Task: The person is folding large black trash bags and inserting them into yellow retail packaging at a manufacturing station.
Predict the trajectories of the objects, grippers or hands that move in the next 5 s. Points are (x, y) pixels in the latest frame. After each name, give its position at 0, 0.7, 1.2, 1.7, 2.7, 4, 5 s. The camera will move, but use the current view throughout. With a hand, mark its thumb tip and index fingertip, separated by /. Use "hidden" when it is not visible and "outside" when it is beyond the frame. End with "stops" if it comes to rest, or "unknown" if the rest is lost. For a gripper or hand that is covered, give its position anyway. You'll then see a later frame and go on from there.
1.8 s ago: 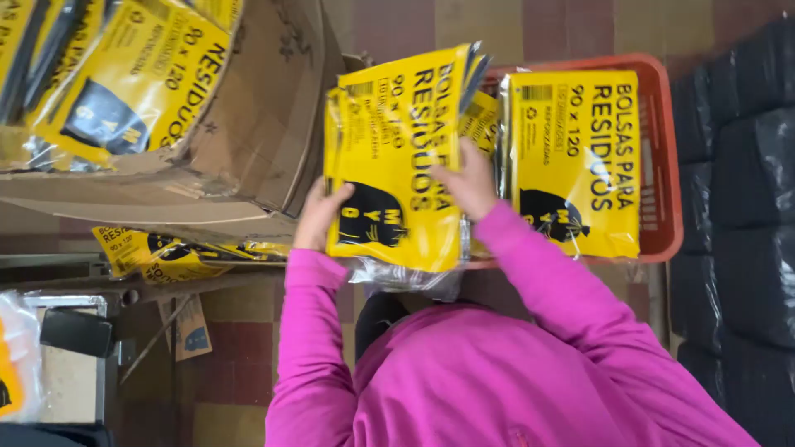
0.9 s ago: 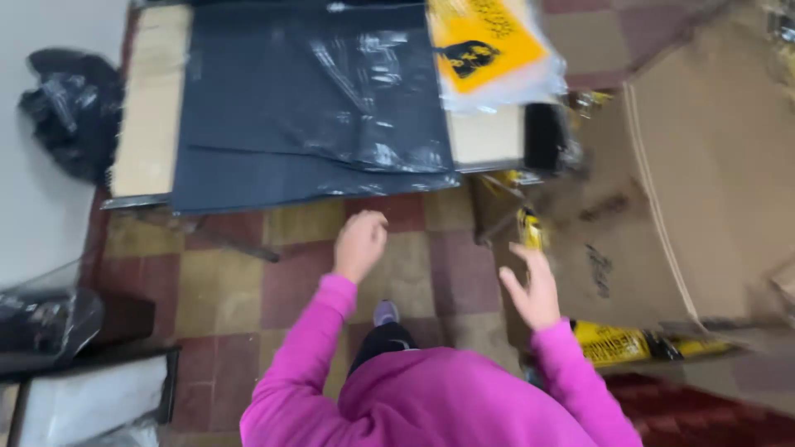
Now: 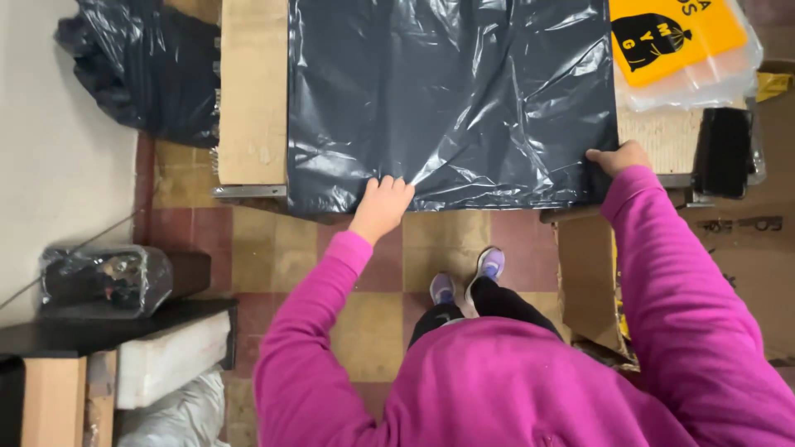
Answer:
batch of black trash bags: (450, 93) (447, 65) (541, 112) (558, 102) outside hidden hidden
batch of black trash bags: hidden hidden hidden hidden hidden (523, 91) (469, 109)
left hand: (401, 202)/(404, 195) (353, 197)/(355, 186) (279, 292)/(279, 270) (197, 105)/(192, 96) outside/(330, 5) (357, 116)/(391, 120) (401, 284)/(394, 285)
right hand: (588, 153)/(620, 153) (584, 126)/(622, 114) (741, 192)/(724, 192) outside outside (616, 150)/(600, 143) (411, 269)/(428, 260)

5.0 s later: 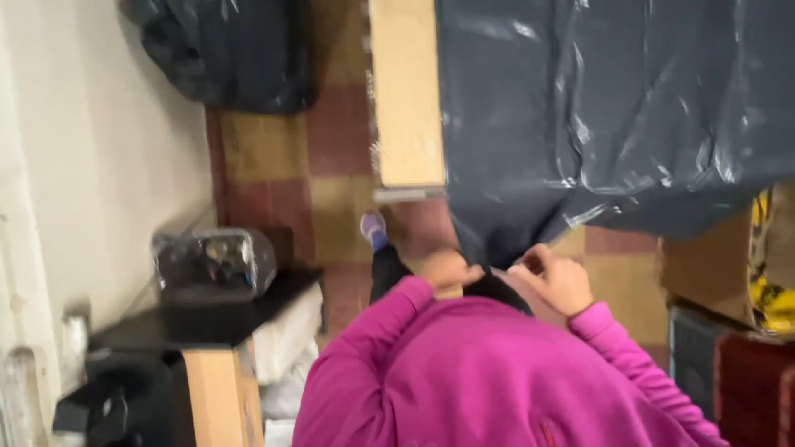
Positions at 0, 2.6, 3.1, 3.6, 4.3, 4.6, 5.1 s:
batch of black trash bags: (609, 106) outside outside (677, 40) (684, 143) (645, 166) (603, 127)
left hand: (482, 272)/(469, 269) outside outside (466, 243)/(502, 256) (613, 302)/(634, 317) (603, 293)/(631, 312) (428, 212)/(430, 192)

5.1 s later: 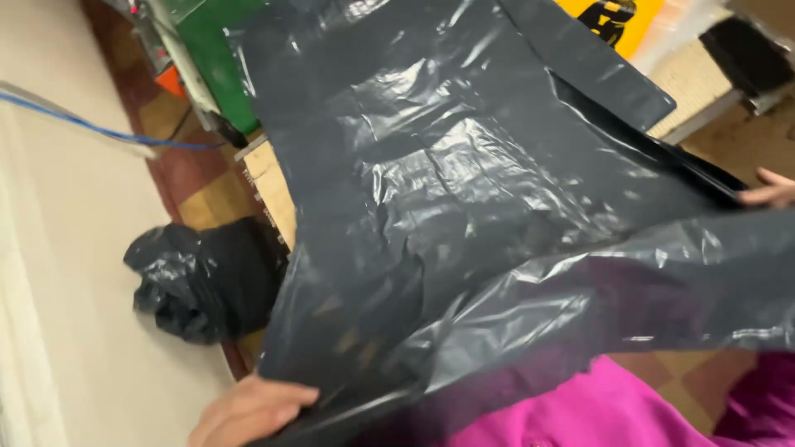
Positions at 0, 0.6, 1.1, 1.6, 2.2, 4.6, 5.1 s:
batch of black trash bags: (472, 211) (452, 159) (438, 145) (427, 129) (452, 148) (473, 191) (431, 173)
left hand: (287, 430)/(284, 405) (206, 180)/(194, 169) (267, 132)/(269, 142) (313, 272)/(313, 277) (338, 309)/(335, 321) unknown
right hand: (749, 203)/(738, 190) outside outside (611, 140)/(620, 129) (645, 187)/(650, 190) (556, 81)/(551, 65) (593, 111)/(588, 109)

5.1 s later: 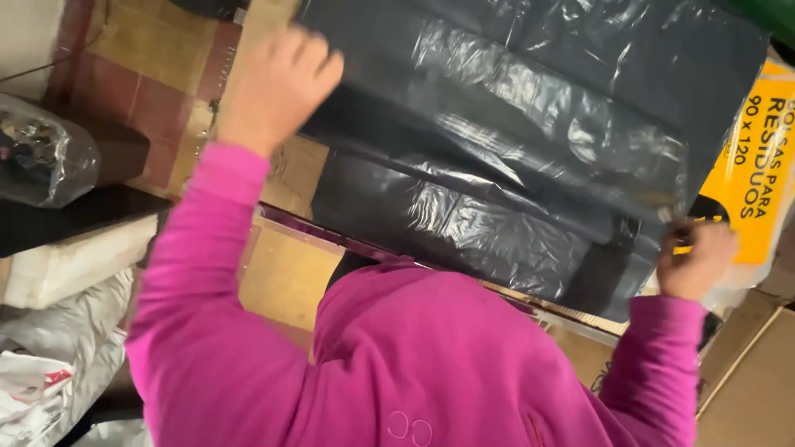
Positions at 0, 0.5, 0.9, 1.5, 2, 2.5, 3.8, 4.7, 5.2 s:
batch of black trash bags: (491, 130) (506, 149) (505, 150) (563, 129) (453, 183) (613, 172) (615, 236) (569, 232) (579, 223)
yellow printed packaging sleeve: (752, 168) (752, 168) (752, 168) (752, 168) (752, 168) (752, 168) (752, 168) (758, 170) outside
left hand: (316, 71)/(326, 55) (506, 166)/(512, 128) (465, 127)/(457, 77) (430, 170)/(442, 124) (513, 174)/(515, 168) (554, 135)/(554, 122) (750, 225)/(746, 215) (691, 249)/(701, 234) (779, 211)/(764, 206)
right hand: (681, 237)/(681, 234) (531, 171)/(546, 140) (566, 142)/(607, 117) (564, 174)/(599, 139) (515, 197)/(515, 184) (541, 223)/(535, 219) (623, 229)/(626, 219) (562, 244)/(564, 233) (564, 248)/(566, 233)

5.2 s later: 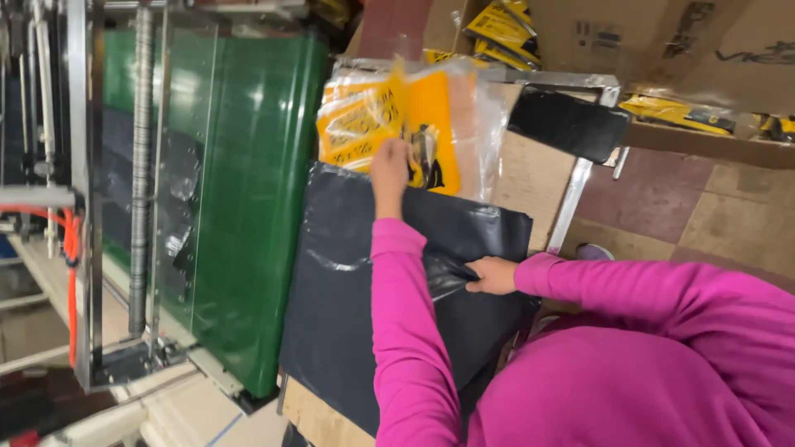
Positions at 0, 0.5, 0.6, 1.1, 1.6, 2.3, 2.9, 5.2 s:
batch of black trash bags: (445, 273) (394, 281) (388, 280) (433, 212) (515, 313) (448, 370) (459, 370) hidden
yellow printed packaging sleeve: (379, 122) (273, 266) (296, 306) (327, 339) (351, 331) (363, 335) (391, 345) hidden
left hand: (401, 145)/(405, 147) (282, 373)/(282, 371) (322, 404)/(315, 397) (404, 361)/(393, 360) (404, 358)/(396, 357) (401, 396)/(402, 403) (465, 430)/(466, 437) (504, 425)/(499, 429)
right hand: (466, 288)/(460, 275) (417, 265)/(419, 260) (398, 272)/(400, 269) (477, 204)/(473, 185) (548, 284)/(538, 271) (428, 302)/(427, 295) (485, 332)/(490, 325) outside

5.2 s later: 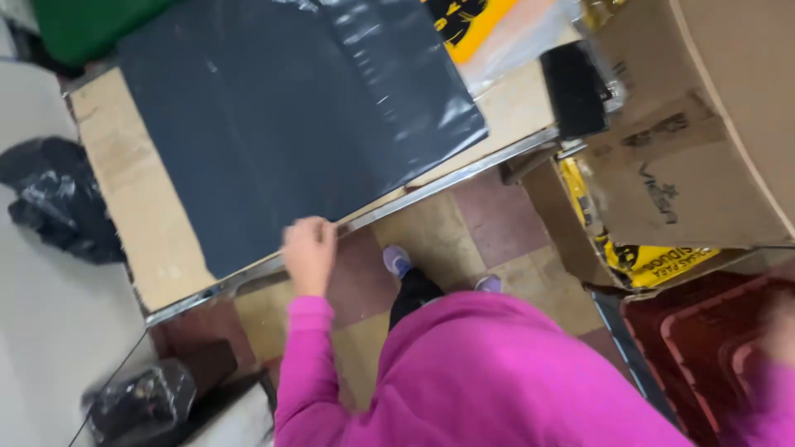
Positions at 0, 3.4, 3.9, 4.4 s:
batch of black trash bags: (298, 112) outside (305, 38) outside
left hand: (329, 225)/(321, 226) (151, 67)/(163, 68) (178, 57)/(170, 45) (194, 151)/(193, 136)
right hand: (726, 261)/(730, 252) (464, 2)/outside unknown

